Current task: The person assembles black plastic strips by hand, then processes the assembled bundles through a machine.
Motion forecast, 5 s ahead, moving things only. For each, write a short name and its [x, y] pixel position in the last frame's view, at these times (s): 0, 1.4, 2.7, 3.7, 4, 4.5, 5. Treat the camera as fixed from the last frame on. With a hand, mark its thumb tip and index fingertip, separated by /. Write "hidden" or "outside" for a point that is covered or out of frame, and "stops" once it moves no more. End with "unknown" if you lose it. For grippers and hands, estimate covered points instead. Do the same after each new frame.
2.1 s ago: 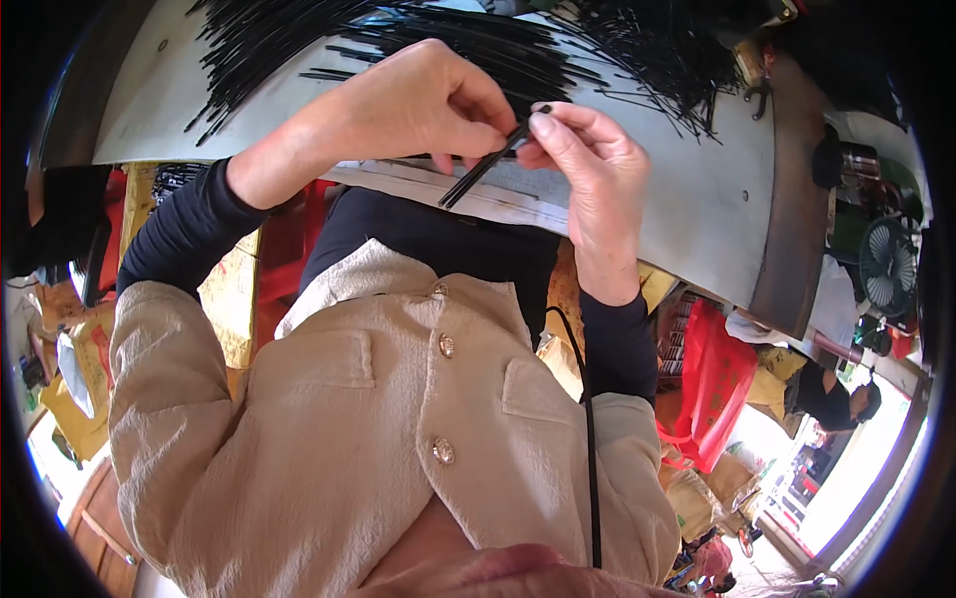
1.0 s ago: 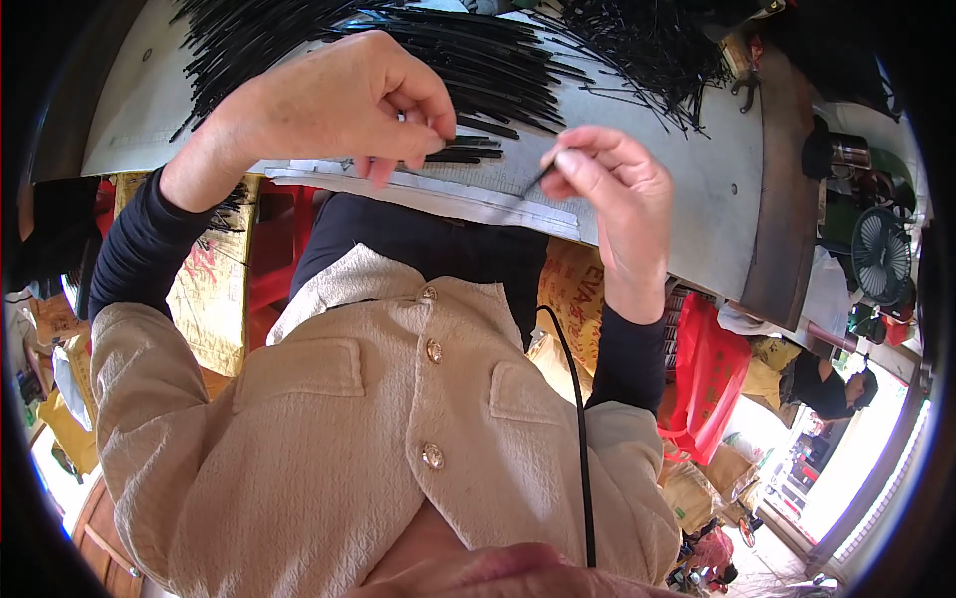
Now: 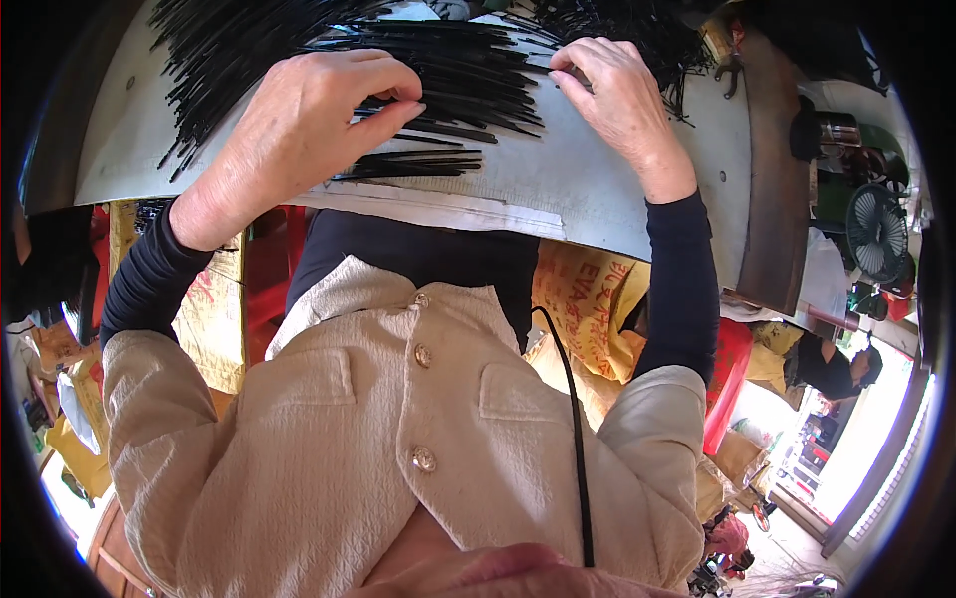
thin black plastic strip: [550, 70] [569, 37] hidden hidden hidden hidden hidden
black plastic strip: hidden hidden [493, 21] [544, 9] outside [460, 68] [412, 142]
left hand: [404, 109]/[405, 93] [409, 82]/[410, 71] [465, 31]/[466, 17] [464, 38]/[466, 30] [456, 27]/[461, 22] [401, 5]/[408, 0] [418, 14]/[421, 0]
right hand: [560, 73]/[562, 65] [617, 40]/[614, 32] [633, 50]/[641, 44] [585, 4]/outside outside [413, 103]/[415, 90] [546, 36]/[545, 29]

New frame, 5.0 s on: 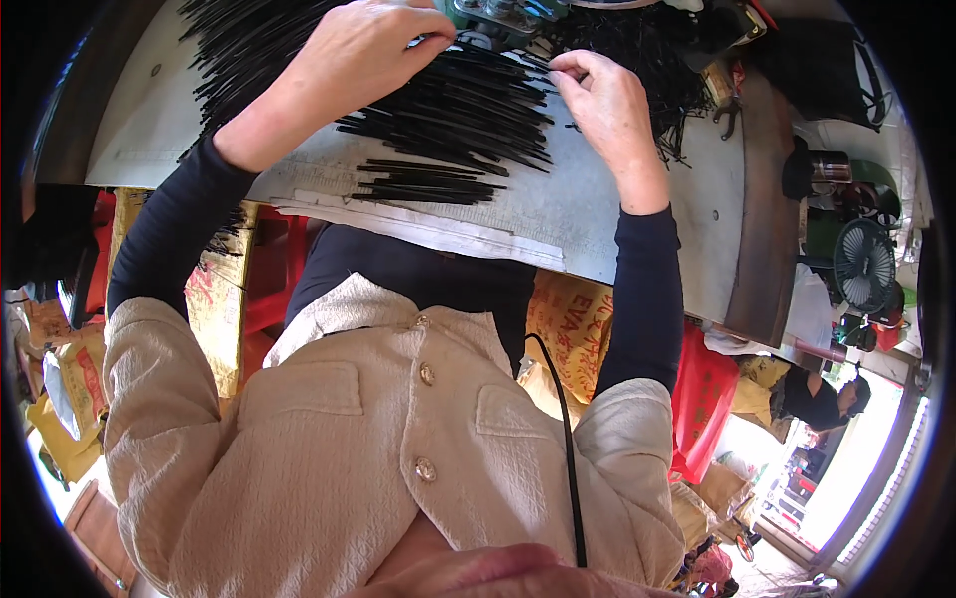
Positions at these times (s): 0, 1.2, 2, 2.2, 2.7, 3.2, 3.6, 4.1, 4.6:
black plastic strip: hidden [508, 33] [508, 65] [507, 81] [515, 71] [591, 127] hidden hidden hidden
left hand: [443, 45]/[446, 31] [467, 40]/[461, 33] [501, 59]/[494, 73] [500, 73]/[491, 84] [509, 67]/[499, 72] [458, 46]/[450, 40] [401, 28]/[406, 14] [337, 304]/[344, 296] [351, 292]/[359, 285]
right hand: [558, 74]/[557, 67] [535, 50]/[532, 47] [570, 53]/[554, 49] [571, 61]/[553, 55] [549, 64]/[536, 71] [603, 106]/[598, 109] [466, 90]/[471, 75] [670, 173]/[677, 164] [687, 186]/[704, 181]

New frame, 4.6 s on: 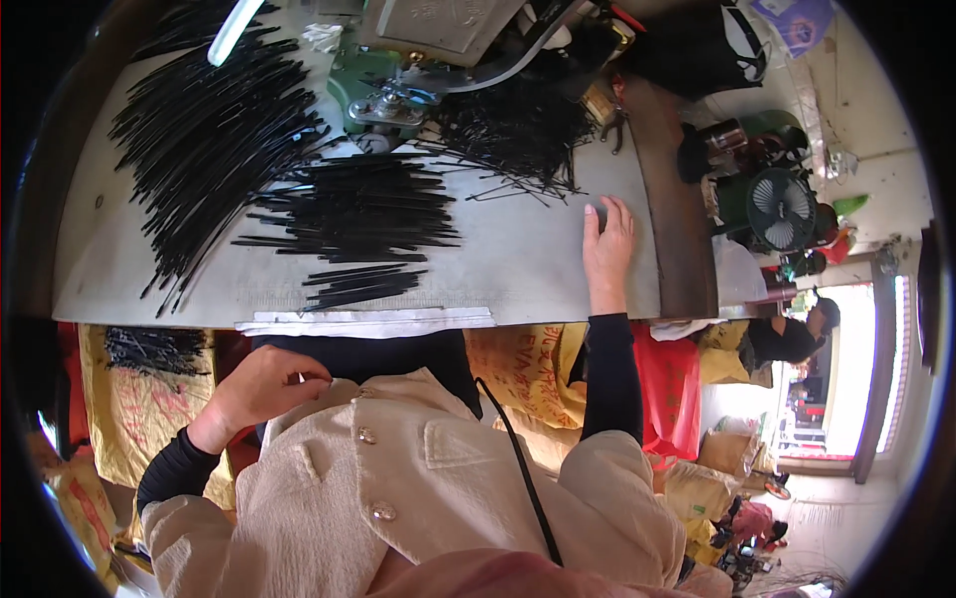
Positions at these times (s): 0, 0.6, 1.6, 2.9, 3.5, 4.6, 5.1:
left hand: [320, 388]/[325, 380] [241, 380]/[246, 374] [260, 390]/[270, 388] [278, 410]/[293, 406] [276, 399]/[288, 395] [274, 390]/[282, 384] [263, 395]/[270, 388]
right hand: [591, 211]/[605, 201] [593, 213]/[604, 207] [441, 363]/[441, 370] [395, 319]/[398, 315] [372, 339]/[372, 327] [355, 319]/[357, 308] [404, 271]/[402, 257]

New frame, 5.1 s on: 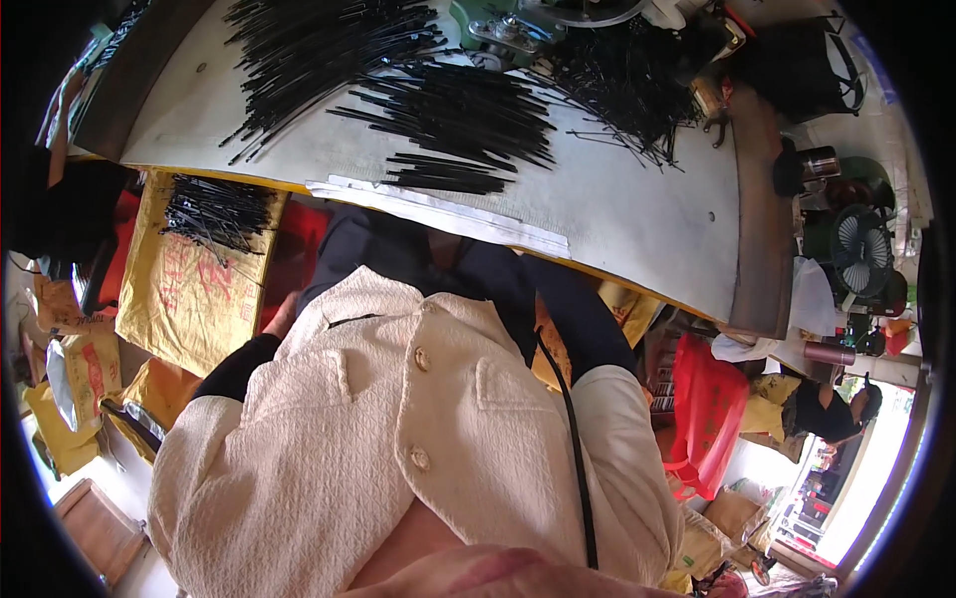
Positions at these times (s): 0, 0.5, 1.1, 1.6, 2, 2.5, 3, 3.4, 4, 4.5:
left hand: [311, 297]/[321, 293] [303, 257]/[315, 253] [300, 104]/[304, 74] [289, 81]/[297, 55] [298, 8]/outside outside outside outside outside outside
right hand: [486, 218]/[487, 206] [506, 238]/[500, 218] [554, 291]/[532, 270] [623, 159]/[612, 150] [696, 133]/[700, 120] [723, 174]/[725, 165] [724, 192]/[725, 184] [724, 194]/[724, 186] [723, 200]/[724, 192] [718, 187]/[716, 180]

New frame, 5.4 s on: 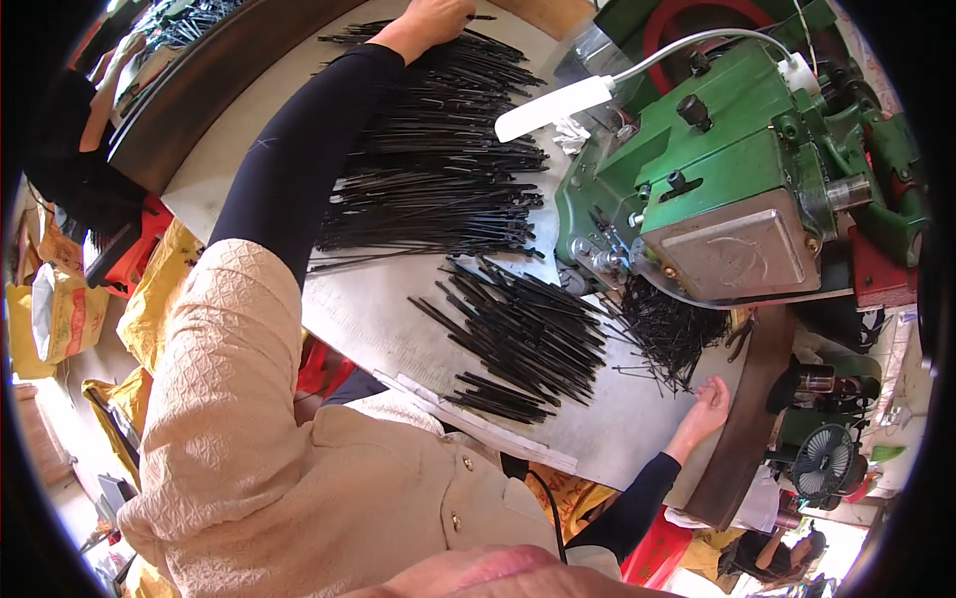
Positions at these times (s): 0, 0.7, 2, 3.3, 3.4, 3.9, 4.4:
left hand: [461, 19]/[453, 21] [408, 6]/[409, 7] [490, 154]/[487, 137] [578, 300]/[580, 287] [578, 296]/[579, 284] [570, 297]/[569, 283] [563, 281]/[561, 269]
right hand: [712, 387]/[713, 377] [708, 366]/[711, 359] [670, 357]/[674, 354] [670, 350]/[675, 345] [664, 358]/[666, 353] [658, 354]/[658, 351] [638, 371]/[636, 370]

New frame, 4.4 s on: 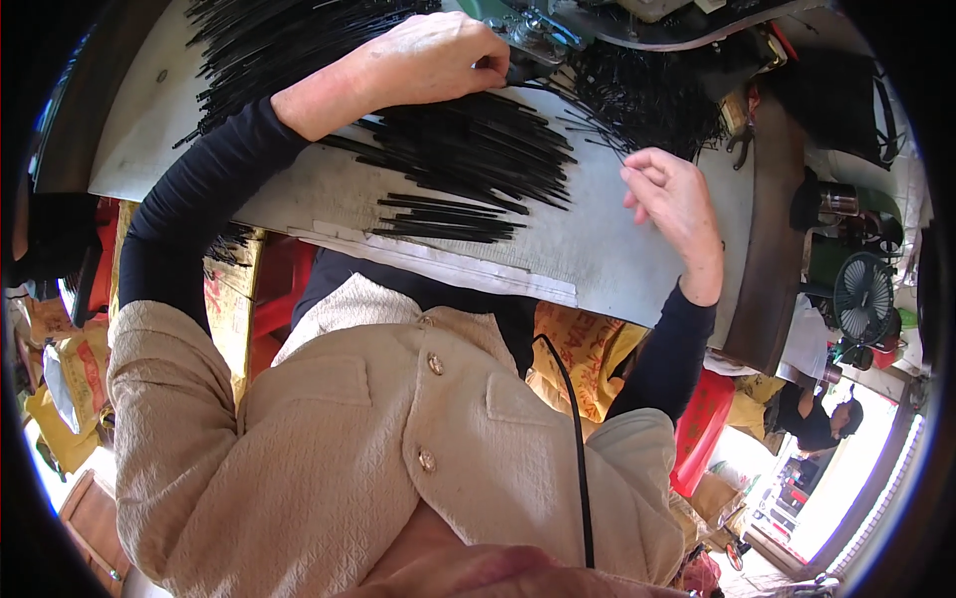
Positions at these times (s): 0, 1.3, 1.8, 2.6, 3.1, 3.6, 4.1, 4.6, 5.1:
long black plastic strip: [515, 82] [472, 45] [479, 38] [511, 83] hidden hidden hidden hidden hidden
short black plastic strip: hidden [548, 54] [553, 48] [574, 97] [584, 126] [603, 131] stops
left hand: [495, 77]/[492, 67] [498, 32]/[507, 49] [503, 24]/[510, 40] [520, 63]/[517, 79] [428, 60]/[424, 46] [338, 54]/[342, 47] [350, 47]/[358, 41] [359, 21]/[353, 12] [369, 23]/[366, 18]
right hand: [628, 173]/[625, 174] [551, 66]/[543, 65] [556, 58]/[546, 59] [624, 73]/[611, 57] [630, 77]/[609, 70] [622, 73]/[603, 67] stops

